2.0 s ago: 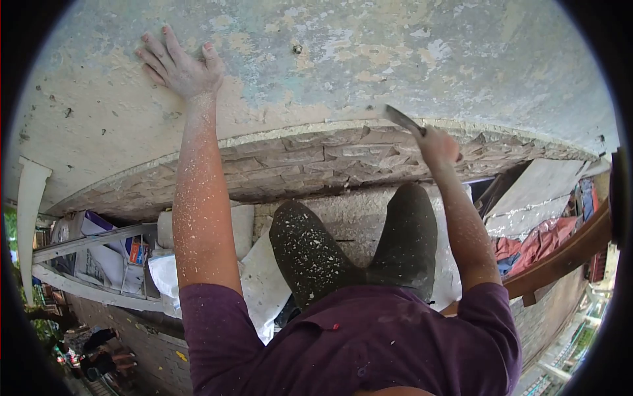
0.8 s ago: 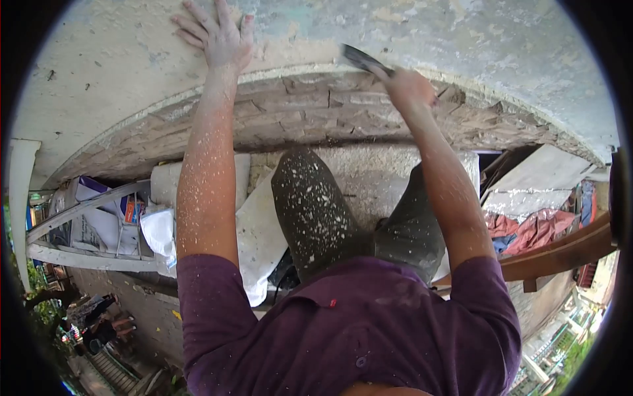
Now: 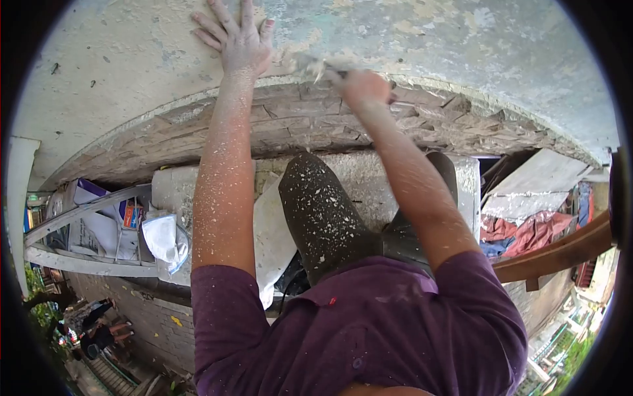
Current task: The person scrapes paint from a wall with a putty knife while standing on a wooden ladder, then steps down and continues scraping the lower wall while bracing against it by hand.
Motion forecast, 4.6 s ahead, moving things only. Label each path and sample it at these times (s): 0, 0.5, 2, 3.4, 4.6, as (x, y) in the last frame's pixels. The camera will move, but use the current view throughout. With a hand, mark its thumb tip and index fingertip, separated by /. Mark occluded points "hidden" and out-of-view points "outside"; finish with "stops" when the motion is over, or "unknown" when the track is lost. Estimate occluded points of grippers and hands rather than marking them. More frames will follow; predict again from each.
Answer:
metal putty knife with dark red handle: (338, 73) (385, 76) (353, 78) (369, 54) (244, 52)
left hand: (274, 24)/outside (280, 28)/outside outside (227, 55)/(209, 47) (241, 52)/(272, 51)
right hand: (335, 73)/(358, 91) (373, 75)/(399, 102) (341, 76)/(370, 87) (363, 53)/(367, 62) unknown

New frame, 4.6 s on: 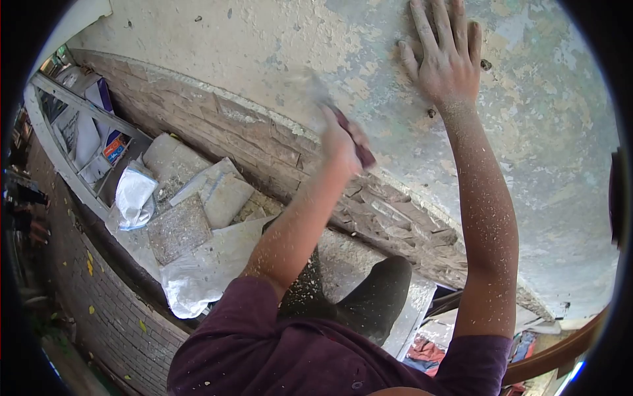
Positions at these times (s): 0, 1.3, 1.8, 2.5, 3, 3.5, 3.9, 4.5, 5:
metal putty knife with dark red handle: (334, 113) (317, 144) (325, 146) (310, 139) (360, 162) (343, 109) (350, 142) (318, 69) (354, 111)
left hand: (332, 111)/(355, 128) (303, 136)/(323, 148) (317, 141)/(331, 152) (308, 137)/(324, 148) (363, 156)/(365, 173) (342, 101)/(356, 119) (349, 124)/(354, 146) (320, 58)/(335, 85) (368, 84)/(370, 123)

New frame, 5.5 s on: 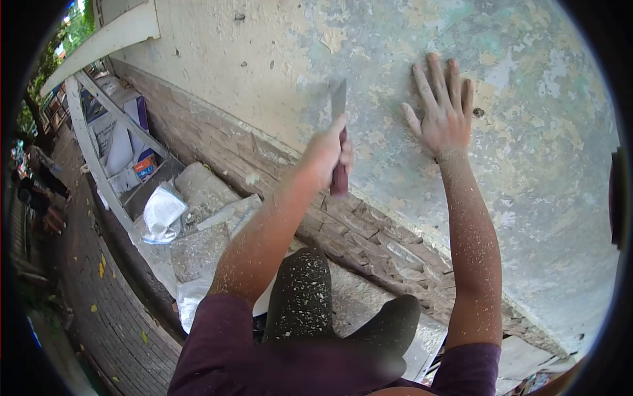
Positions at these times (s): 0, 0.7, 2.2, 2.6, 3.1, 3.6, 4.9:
metal putty knife with dark red handle: (339, 133) (335, 106) outside outside (359, 4) outside outside
left hand: (344, 120)/(347, 140) (336, 89)/(344, 104) outside/(363, 3) outside/(429, 6) (387, 7)/(348, 30) outside outside
right hand: (404, 102)/(415, 66) (407, 101)/(419, 64) (406, 102)/(420, 65) (410, 105)/(428, 70) (416, 110)/(435, 81) (525, 104)/(556, 90) unknown

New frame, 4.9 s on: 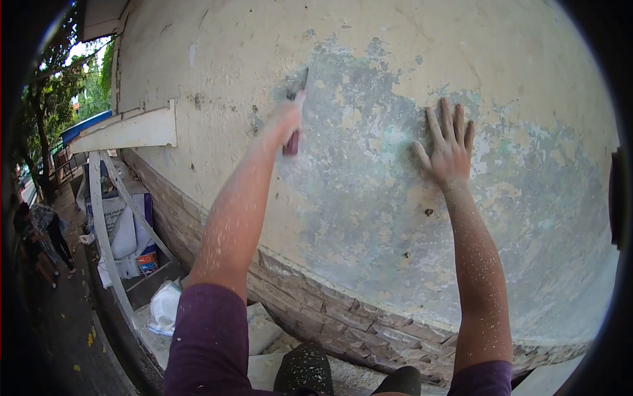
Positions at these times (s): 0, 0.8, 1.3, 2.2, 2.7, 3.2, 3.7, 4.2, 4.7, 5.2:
metal putty knife with dark red handle: (296, 109) (268, 156) (257, 116) (271, 154) (276, 143) (263, 80) (277, 90) (270, 117) (296, 60) (297, 55)
left hand: (311, 102)/(303, 114) (276, 143)/(267, 163) (267, 96)/(265, 110) (277, 158)/(271, 146) (279, 132)/(274, 120) (269, 84)/(266, 75) (282, 91)/(282, 76) (276, 104)/(276, 85) (306, 66)/(301, 59) (305, 57)/(299, 53)

